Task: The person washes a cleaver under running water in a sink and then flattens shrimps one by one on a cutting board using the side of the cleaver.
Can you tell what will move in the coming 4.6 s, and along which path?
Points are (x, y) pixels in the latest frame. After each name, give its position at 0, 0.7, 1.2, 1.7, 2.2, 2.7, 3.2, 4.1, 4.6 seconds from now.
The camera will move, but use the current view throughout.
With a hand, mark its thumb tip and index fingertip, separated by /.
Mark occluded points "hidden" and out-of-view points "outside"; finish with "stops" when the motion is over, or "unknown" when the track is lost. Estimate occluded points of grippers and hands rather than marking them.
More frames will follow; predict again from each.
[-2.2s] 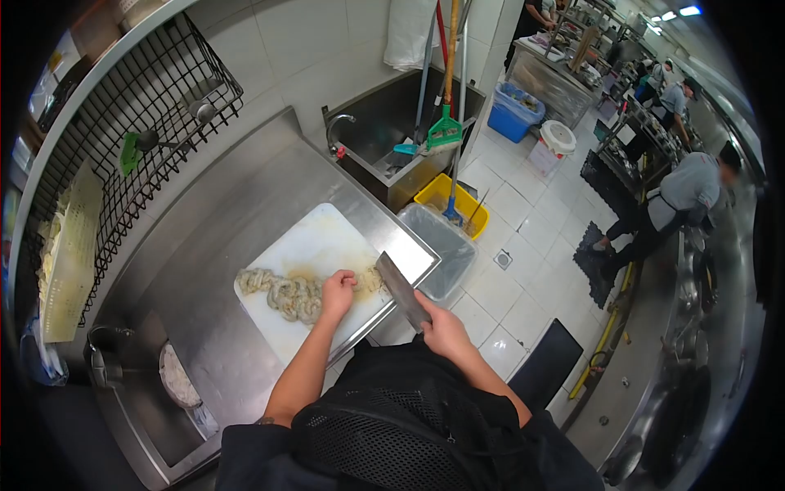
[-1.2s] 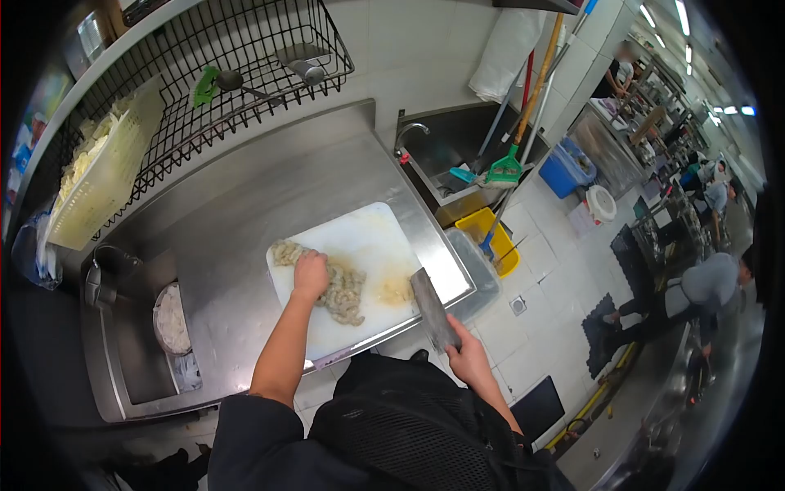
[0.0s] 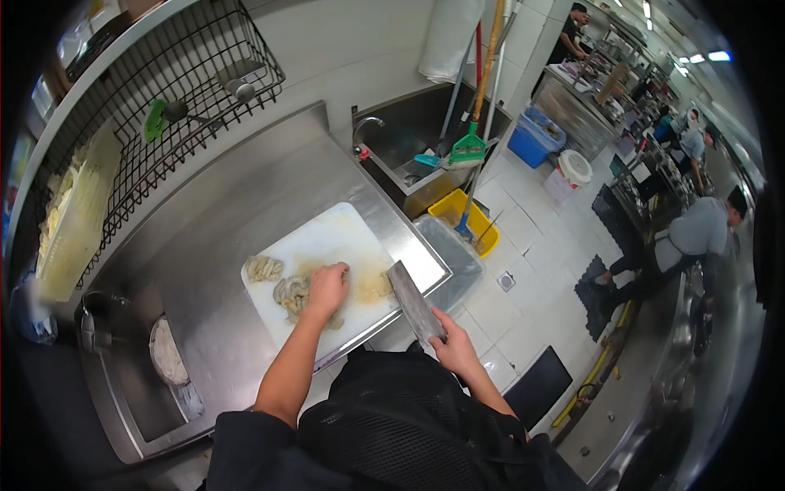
steel cleaver: (416, 304) (418, 303) (428, 301) (421, 300) (416, 299) (411, 299) (415, 297) (427, 287) (400, 290)
left hand: (343, 282)/(346, 271) (409, 317)/(403, 283) (381, 296)/(378, 280) (377, 309)/(368, 289) (360, 288)/(354, 285) (368, 290)/(362, 286) (367, 278)/(359, 278) (365, 276)/(354, 270) (354, 274)/(356, 265)
right hand: (430, 339)/(436, 309) (429, 335)/(436, 308) (434, 334)/(441, 309) (428, 333)/(435, 308) (422, 329)/(428, 304) (419, 329)/(425, 304) (422, 326)/(427, 302) (431, 324)/(437, 297) (409, 326)/(419, 301)

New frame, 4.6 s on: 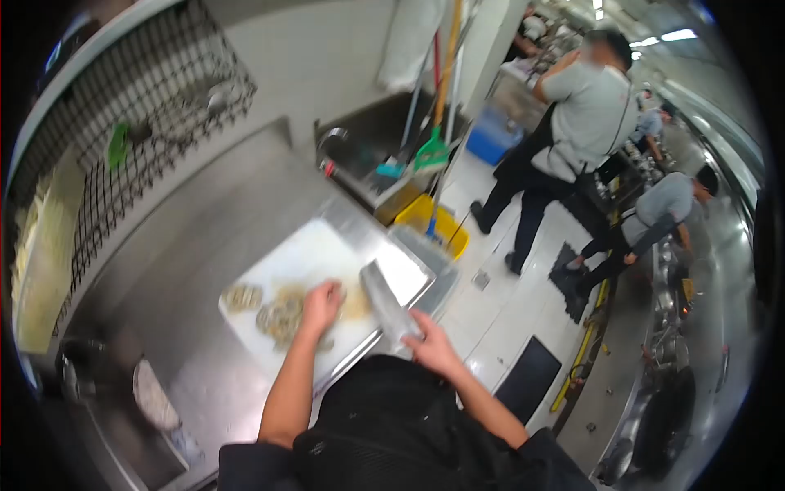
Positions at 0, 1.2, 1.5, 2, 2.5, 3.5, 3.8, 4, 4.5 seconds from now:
steel cleaver: (389, 303) (382, 316) (380, 316) (377, 318) (387, 336) (413, 321) (402, 323) (405, 315) (406, 322)
raw peeled shrimp: (340, 292) (349, 303) (348, 307) (348, 307) (350, 307) (351, 304) (352, 307) (348, 281) (362, 300)
left hand: (337, 294)/(338, 284) (346, 301)/(347, 299) (347, 302)/(346, 300) (345, 309)/(346, 301) (345, 310)/(344, 300) (348, 307)/(349, 304) (348, 305)/(347, 301) (346, 286)/(342, 282) (357, 302)/(356, 295)
right hand: (404, 338)/(410, 312) (400, 347)/(397, 316) (398, 343)/(394, 312) (395, 345)/(389, 313) (408, 359)/(402, 328) (429, 355)/(431, 324) (420, 357)/(420, 326) (422, 349)/(422, 317) (425, 355)/(422, 320)

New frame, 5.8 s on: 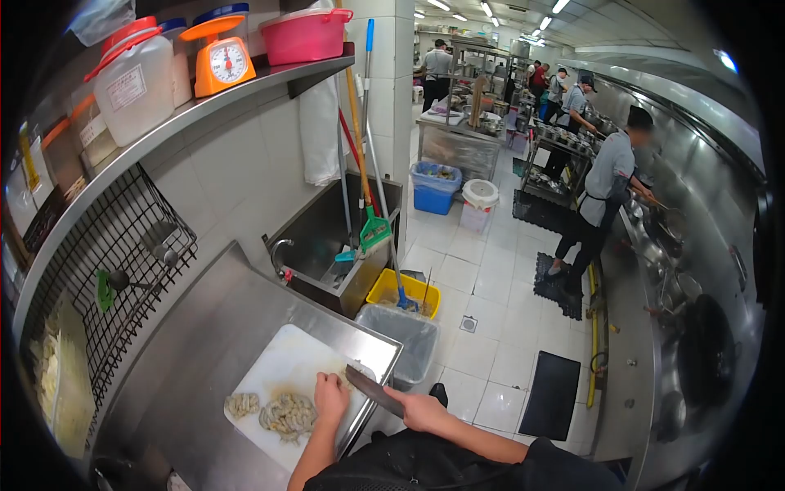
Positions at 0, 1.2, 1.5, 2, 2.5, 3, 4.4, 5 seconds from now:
steel cleaver: (375, 390) (381, 389) (381, 385) (385, 388) (400, 389) (411, 389) (385, 384) (379, 383)
left hand: (340, 385)/(339, 381) (241, 391)/(241, 381) (252, 394)/(249, 385) (304, 389)/(300, 379) (307, 393)/(302, 381) (304, 395)/(301, 383) (302, 405)/(298, 395) (301, 404)/(300, 393)
right hand: (408, 412)/(386, 386) (412, 406)/(398, 384) (411, 404)/(398, 382) (409, 405)/(402, 383) (424, 397)/(419, 397) (437, 396)/(432, 399) (400, 406)/(398, 399) (396, 405)/(394, 398)

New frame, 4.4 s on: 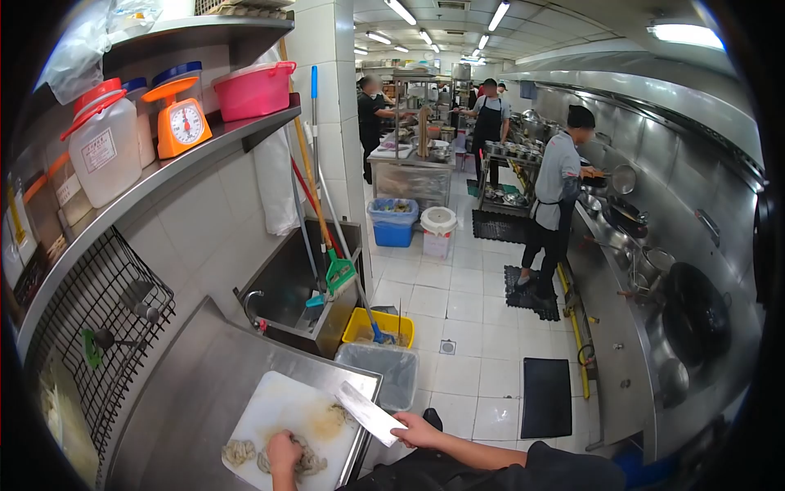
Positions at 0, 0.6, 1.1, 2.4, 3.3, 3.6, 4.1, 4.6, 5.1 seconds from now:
left hand: (296, 445)/(291, 437) (294, 444)/(292, 435) (289, 429)/(290, 422) (316, 428)/(311, 424) stops

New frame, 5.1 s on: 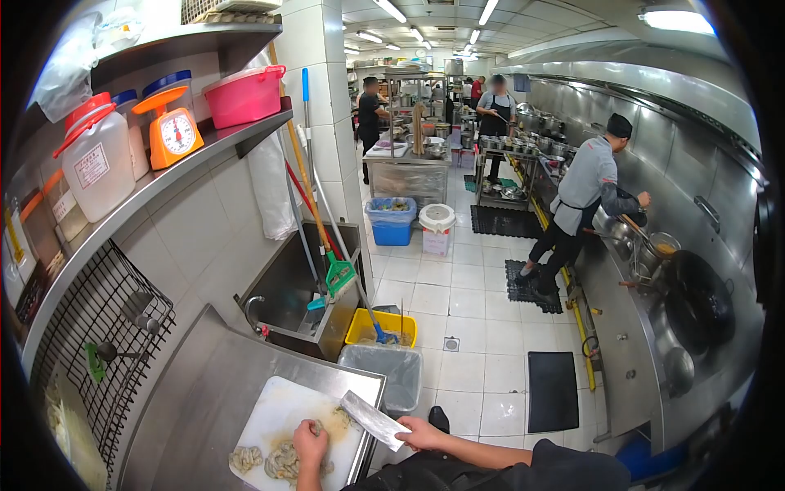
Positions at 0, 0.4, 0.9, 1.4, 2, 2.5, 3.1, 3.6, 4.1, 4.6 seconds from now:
steel cleaver: (374, 420) (375, 420) (378, 420) (377, 421) (377, 421) (375, 418) (362, 422) (358, 422) (368, 432) (382, 425)
left hand: (322, 433)/(314, 426) (330, 427)/(323, 419) stops
right hand: (393, 436)/(392, 430) (394, 437)/(393, 430) (399, 435)/(397, 430) (397, 436)/(395, 430) (396, 436)/(394, 431) (401, 439)/(391, 415) (391, 438)/(376, 417) (388, 438)/(370, 417) (397, 448)/(380, 426) (413, 441)/(395, 418)

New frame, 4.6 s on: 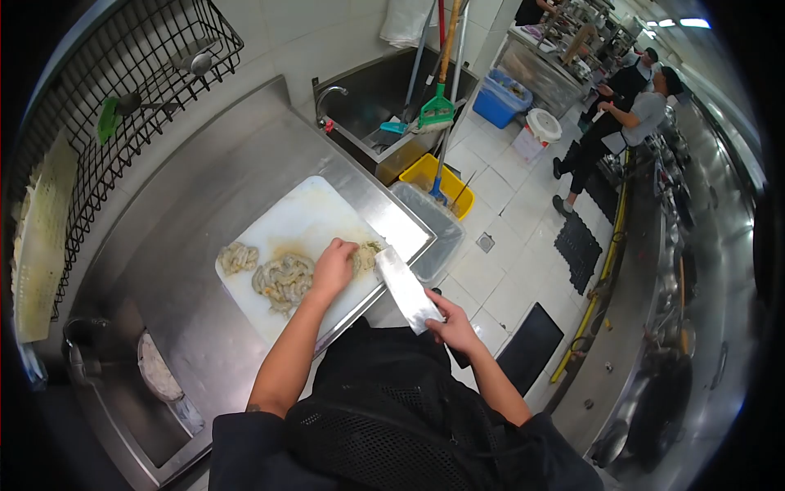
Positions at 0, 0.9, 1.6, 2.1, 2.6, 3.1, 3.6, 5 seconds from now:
steel cleaver: (407, 290) (402, 282) (405, 285) (392, 284) stops
raw peeled shrimp: (357, 254) (346, 236) (353, 258) (353, 258) (354, 259) (348, 262) (361, 262) (356, 264)
left hand: (347, 260)/(354, 252) (347, 243)/(344, 240) (351, 258)/(351, 257) (351, 259)/(350, 254) (352, 265)/(352, 255) (345, 265)/(349, 256) (353, 263)/(356, 257) (352, 265)/(352, 262)
right hand: (427, 325)/(425, 290) (418, 316)/(421, 278) (419, 321)/(421, 287) (411, 317)/(408, 282) (416, 313)/(409, 278) (416, 313)/(409, 278) (418, 315)/(410, 281) (423, 312)/(413, 279)

